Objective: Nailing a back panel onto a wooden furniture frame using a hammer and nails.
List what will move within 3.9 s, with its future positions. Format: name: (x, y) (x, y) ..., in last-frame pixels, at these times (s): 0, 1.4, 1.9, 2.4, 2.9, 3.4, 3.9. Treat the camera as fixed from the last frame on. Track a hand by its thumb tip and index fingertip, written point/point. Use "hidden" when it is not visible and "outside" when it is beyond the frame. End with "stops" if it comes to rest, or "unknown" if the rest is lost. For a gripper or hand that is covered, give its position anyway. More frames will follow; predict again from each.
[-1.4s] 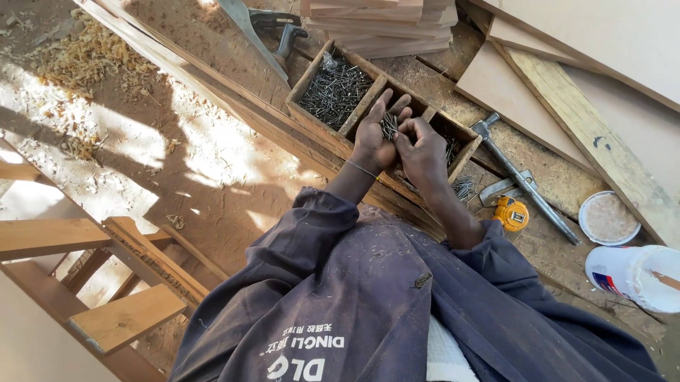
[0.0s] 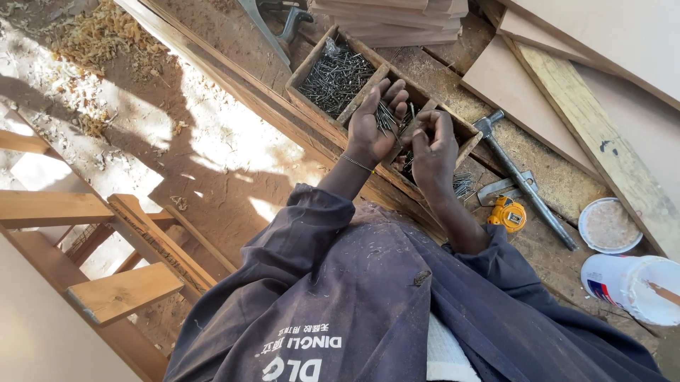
claw hammer: (521, 178) (502, 166) (359, 197) (200, 231) (23, 269) (6, 252) (3, 271)
handful of nails: (387, 117) (340, 142) (246, 203) (138, 274) (65, 337) hidden hidden
left hand: (375, 90)/(389, 81) (344, 127)/(351, 117) (243, 196)/(245, 187) (123, 266)/(127, 263) (57, 335)/(52, 337) (64, 323)/(60, 325) (66, 324)/(63, 327)
right hand: (419, 128)/(416, 114) (499, 180)/(509, 178) unknown

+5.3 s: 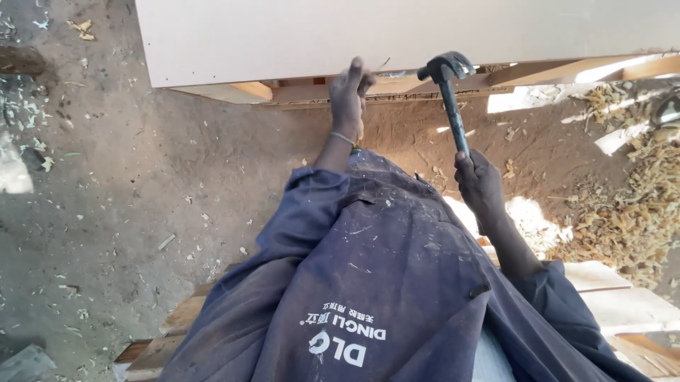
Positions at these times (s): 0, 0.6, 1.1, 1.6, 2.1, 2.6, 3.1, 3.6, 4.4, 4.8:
claw hammer: (457, 125) (455, 125) (427, 112) (459, 118) (471, 134) (472, 134) (465, 136) (467, 135) (525, 68) (438, 84)
handful of nails: hidden (391, 122) (415, 133) (390, 119) (371, 106) (366, 101) (368, 95) stops
left hand: (363, 62)/(369, 80) (383, 99)/(399, 92) (411, 100)/(432, 103) (386, 96)/(391, 89) (367, 61)/(387, 94) (361, 68)/(380, 87) (360, 49)/(390, 81) (363, 46)/(383, 62) stops
right hand: (459, 150)/(459, 173) (436, 162)/(450, 168) (416, 152)/(431, 149) (439, 147)/(452, 155) (456, 166)/(464, 176) (456, 164)/(464, 173) (450, 166)/(460, 177) (451, 164)/(459, 175) (499, 129)/(478, 136) (438, 125)/(440, 139)

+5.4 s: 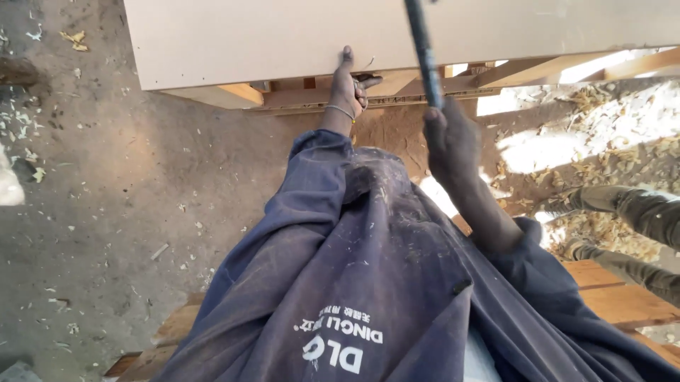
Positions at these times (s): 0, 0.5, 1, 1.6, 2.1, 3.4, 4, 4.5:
claw hammer: (429, 72) (449, 58) (427, 62) (488, 39) (465, 49) (449, 116) (497, 103) (483, 116)
single steel nail: hidden hidden hidden hidden hidden hidden (451, 135) (414, 39)
left hand: (348, 42)/(364, 53) (350, 42)/(363, 51) (350, 41)/(369, 54) (349, 41)/(369, 58) (352, 44)/(372, 66) (438, 115)/(436, 145) (447, 139)/(446, 140) (428, 42)/(427, 43)
right hand: (433, 112)/(431, 125) (448, 99)/(440, 115) (432, 102)/(431, 121) (464, 87)/(451, 99) (445, 102)/(437, 113) (429, 149)/(432, 152) (469, 133)/(468, 136) (462, 144)/(467, 158)

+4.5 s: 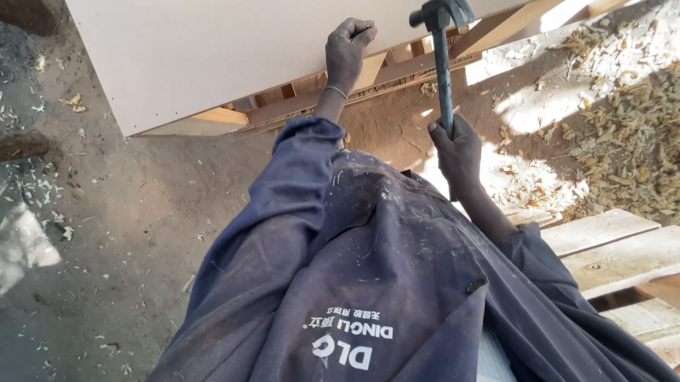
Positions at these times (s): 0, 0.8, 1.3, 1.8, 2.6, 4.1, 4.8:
claw hammer: (444, 90) (470, 54) (444, 90) (425, 126) (459, 65) (334, 100) (346, 113)
single steel nail: (364, 30) (375, 34) (376, 38) (374, 32) stops
left hand: (376, 30)/(375, 32) (383, 39)/(382, 38) (378, 49)/(373, 33) (373, 63)/(372, 15) (381, 58)/(371, 14) (368, 52)/(360, 17) (367, 50)/(363, 18)
right hand: (431, 124)/(439, 136) (450, 96)/(446, 104) (439, 118)/(442, 140) (438, 145)/(442, 147) (468, 77)/(475, 80) (324, 105)/(309, 108) (340, 119)/(330, 124)

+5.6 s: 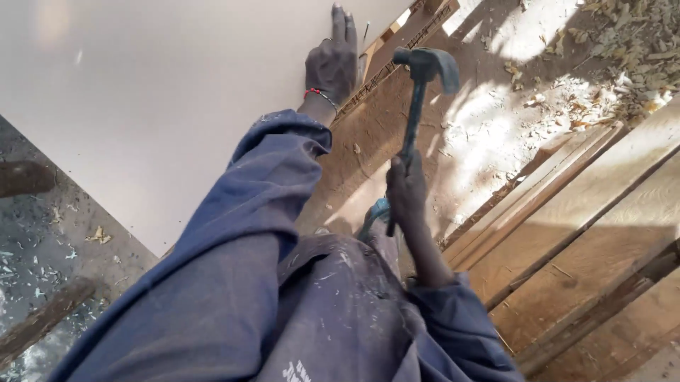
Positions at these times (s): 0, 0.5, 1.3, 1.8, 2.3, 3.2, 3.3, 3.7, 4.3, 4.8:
claw hammer: (411, 133) (507, 35) outside outside outside (439, 53) (438, 44) (464, 26) (496, 8) (491, 5)
left hand: (366, 50)/(346, 12) (362, 48)/(346, 8) (363, 51)/(347, 12) (369, 52)/(347, 13) (355, 53)/(343, 14) (400, 54)/(391, 46) (431, 51)/(435, 65) (446, 62)/(464, 86) (510, 77)/(503, 77) (336, 47)/(343, 60)
right hand: (396, 156)/(393, 162) (468, 85)/(464, 65) (486, 26)/(485, 20) (503, 4)/(501, 6) (479, 37)/(458, 49) (429, 84)/(436, 87) (431, 86)/(436, 85) (465, 77)/(475, 78) (503, 56)/(506, 57) (493, 59)/(510, 61)

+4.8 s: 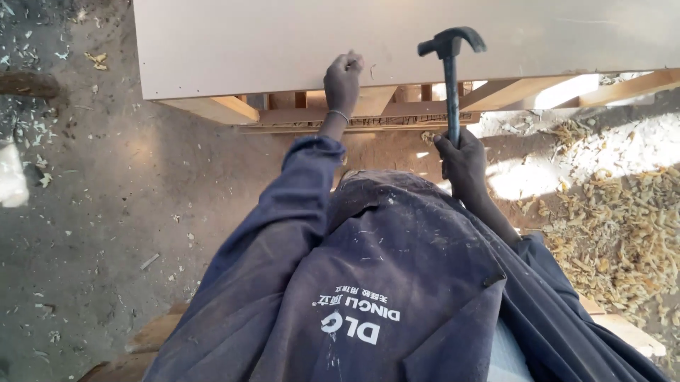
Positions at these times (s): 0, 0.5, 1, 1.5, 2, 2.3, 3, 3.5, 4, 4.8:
claw hammer: (453, 106) (438, 109) (414, 95) (458, 36) (462, 30) (398, 93) (453, 47) (401, 120) (394, 97) (386, 91)
single steel nail: (371, 71) (363, 65) (362, 68) (356, 61) (356, 61) (356, 61) (356, 61) hidden hidden hidden
left hand: (362, 62)/(361, 73) (368, 69)/(373, 67) (373, 76)/(375, 73) (333, 43)/(340, 33) (317, 53)/(326, 31) (321, 56)/(329, 29) (323, 57)/(331, 34) (323, 56)/(331, 31) (385, 117)/(395, 93) (362, 124)/(364, 122)
right hand: (435, 139)/(442, 147) (428, 134)/(430, 150) (408, 121)/(415, 137) (436, 79)/(429, 93) (438, 69)/(426, 86) (399, 121)/(403, 130) (417, 81)/(414, 96) (402, 135)/(407, 137) (381, 116)/(384, 121) (375, 119)/(376, 120)

